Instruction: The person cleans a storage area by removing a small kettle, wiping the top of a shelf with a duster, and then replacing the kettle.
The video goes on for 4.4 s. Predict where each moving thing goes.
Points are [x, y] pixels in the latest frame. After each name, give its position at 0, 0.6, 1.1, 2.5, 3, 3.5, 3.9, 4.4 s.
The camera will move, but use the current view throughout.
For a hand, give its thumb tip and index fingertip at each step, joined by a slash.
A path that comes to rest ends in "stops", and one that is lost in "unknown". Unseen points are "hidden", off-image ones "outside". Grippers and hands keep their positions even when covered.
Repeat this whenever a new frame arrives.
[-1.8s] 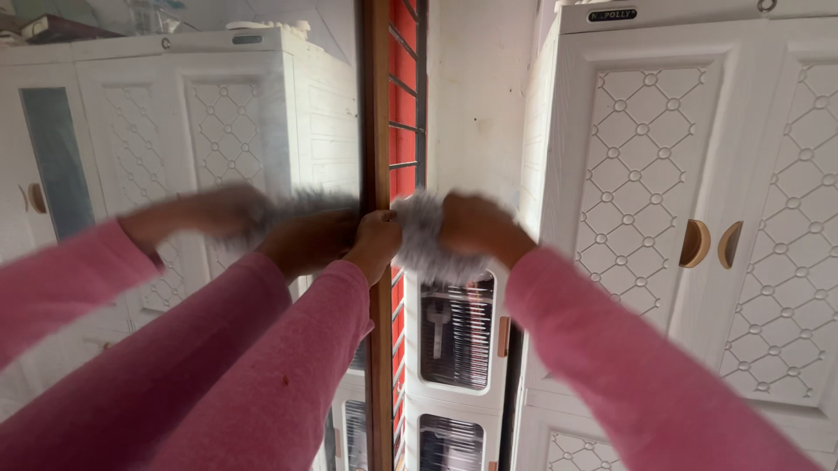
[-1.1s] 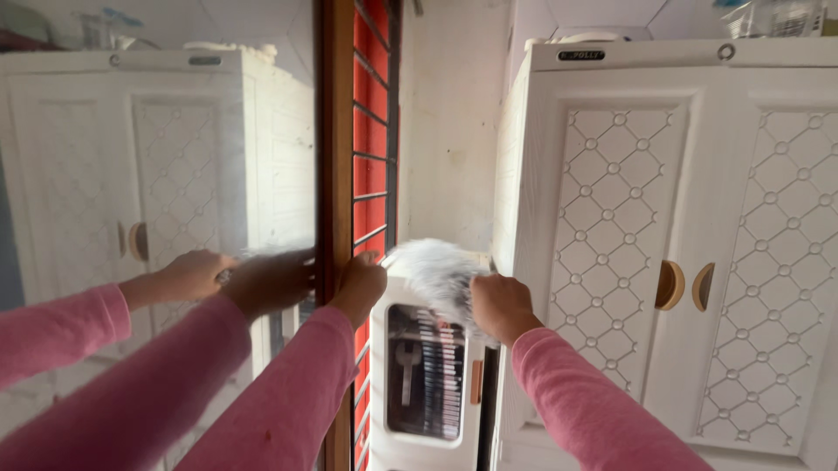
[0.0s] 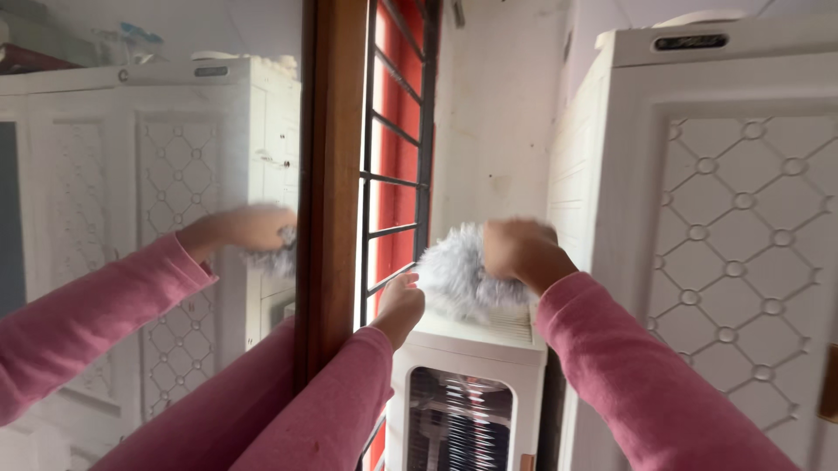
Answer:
grey fluffy duster: [465, 272] [527, 308] [558, 364] [449, 301] [475, 286] [551, 341] outside [495, 435]
left hand: [411, 297]/[415, 276] [415, 297]/[422, 280] [432, 344]/[438, 311] [412, 299]/[418, 276] [401, 295]/[407, 278] [432, 317]/[437, 291] [478, 383]/[466, 365] [435, 429]/[446, 398]
right hand: [498, 264]/[503, 268] [548, 313]/[549, 318] [620, 388]/[619, 413] [470, 331]/[468, 334] [512, 286]/[512, 291] [593, 359]/[594, 349] outside outside/[586, 459]

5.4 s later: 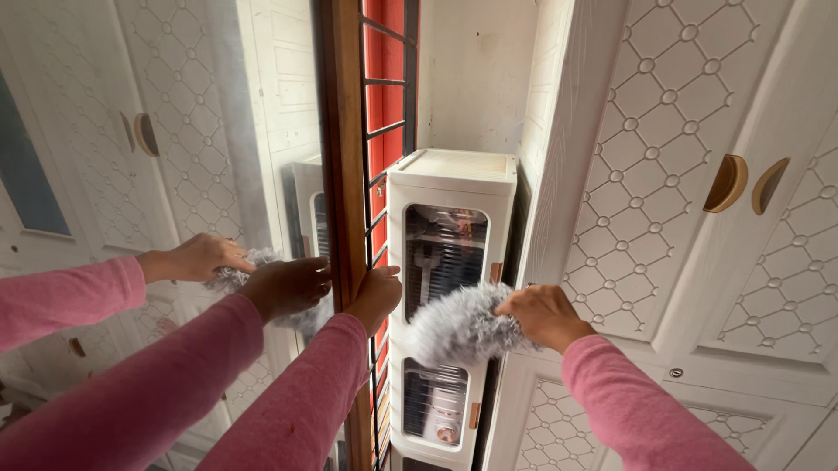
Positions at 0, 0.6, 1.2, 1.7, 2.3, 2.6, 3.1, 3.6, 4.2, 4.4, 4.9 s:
grey fluffy duster: [465, 324] [432, 311] [435, 304] [424, 362] [447, 373] [568, 421] outside outside outside outside hidden
left hand: [392, 288]/[396, 270] [394, 282]/[399, 266] [389, 288]/[399, 272] [401, 293]/[407, 273] [431, 298]/[439, 279] [523, 323]/[518, 305] outside outside outside outside [705, 428]/[686, 394]
right hand: [527, 308]/[496, 309] [473, 346]/[472, 338] [473, 291]/[472, 288] [456, 330]/[456, 326] [492, 344]/[485, 332] [631, 401]/[627, 393] outside outside outside outside [773, 461]/[791, 434]

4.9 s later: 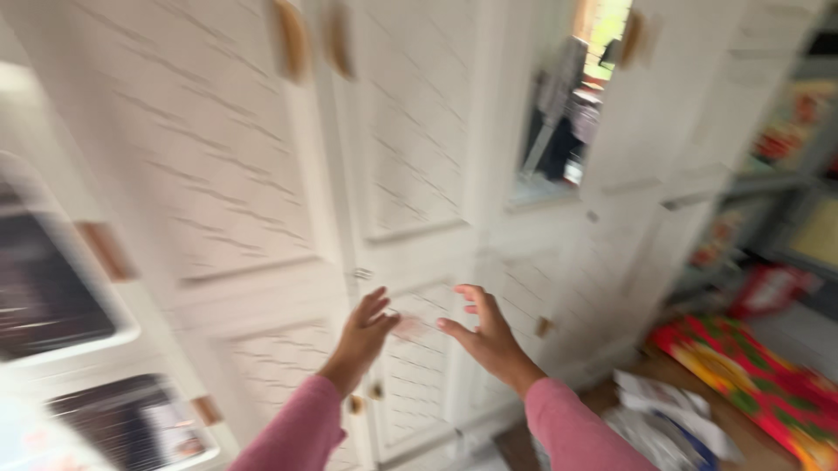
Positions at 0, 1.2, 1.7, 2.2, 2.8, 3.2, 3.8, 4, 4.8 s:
narrow white plastic cabinet with clear doors: [72, 334] outside outside outside outside outside outside outside outside
left hand: [394, 318]/[381, 290] outside outside outside outside outside outside outside outside
right hand: [439, 324]/[456, 290] outside outside outside outside outside outside outside outside/[85, 163]

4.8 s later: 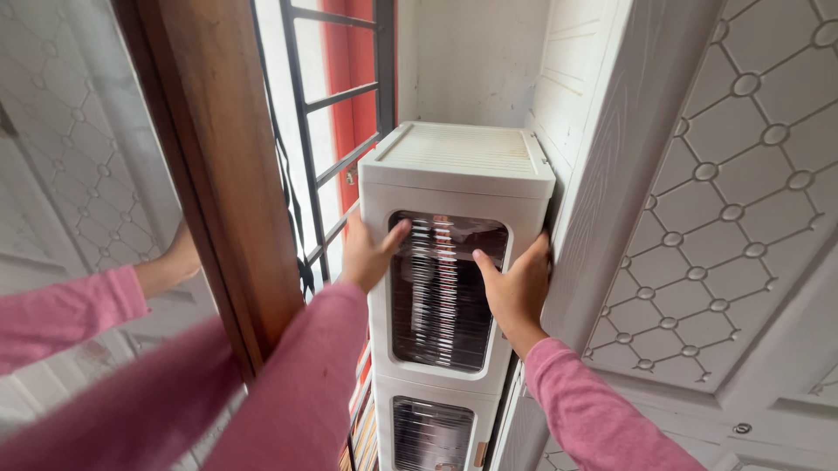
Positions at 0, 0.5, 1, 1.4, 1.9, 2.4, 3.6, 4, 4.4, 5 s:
narrow white plastic cabinet with clear doors: [445, 301] [458, 304] [454, 305] [454, 308] [450, 313] [449, 310] [447, 310] [449, 313] [451, 319] [455, 319]
left hand: [407, 226]/[367, 208] [405, 267]/[381, 283] [398, 268]/[376, 285] [397, 274]/[374, 291] [390, 276]/[371, 294] [401, 296]/[379, 289] [391, 328]/[384, 323] [391, 333]/[385, 331] [401, 330]/[385, 331] [399, 333]/[388, 328]
right hand: [476, 258]/[538, 240] [501, 303]/[535, 288] [506, 304]/[532, 301] [505, 303]/[532, 300] [493, 309]/[532, 294] [467, 238]/[486, 174] [491, 239]/[467, 176] [496, 245]/[469, 180] [498, 256]/[468, 186] [506, 249]/[474, 180]

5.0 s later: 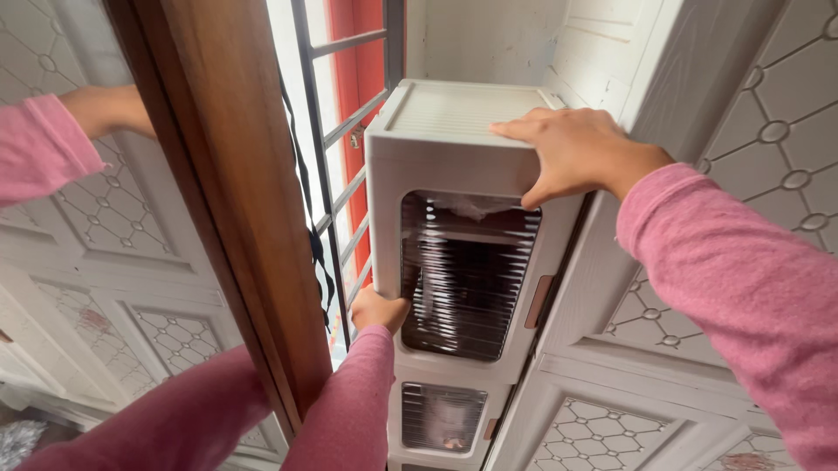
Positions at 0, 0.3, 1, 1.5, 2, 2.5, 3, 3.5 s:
narrow white plastic cabinet with clear doors: [465, 285] [466, 280] [457, 265] [457, 262] [457, 259] [454, 258] stops
left hand: [402, 300]/[390, 294] [401, 297]/[383, 283] [400, 287]/[392, 283] [398, 288]/[391, 281] [398, 285]/[391, 277] [396, 283]/[390, 272] [392, 278]/[387, 259] [400, 282]/[380, 276]
right hand: [527, 209]/[492, 129] [534, 203]/[491, 122] [520, 183]/[475, 110] [521, 186]/[477, 114] [521, 184]/[477, 113] [516, 179]/[474, 108] [489, 196]/[520, 111] [477, 273]/[534, 243]

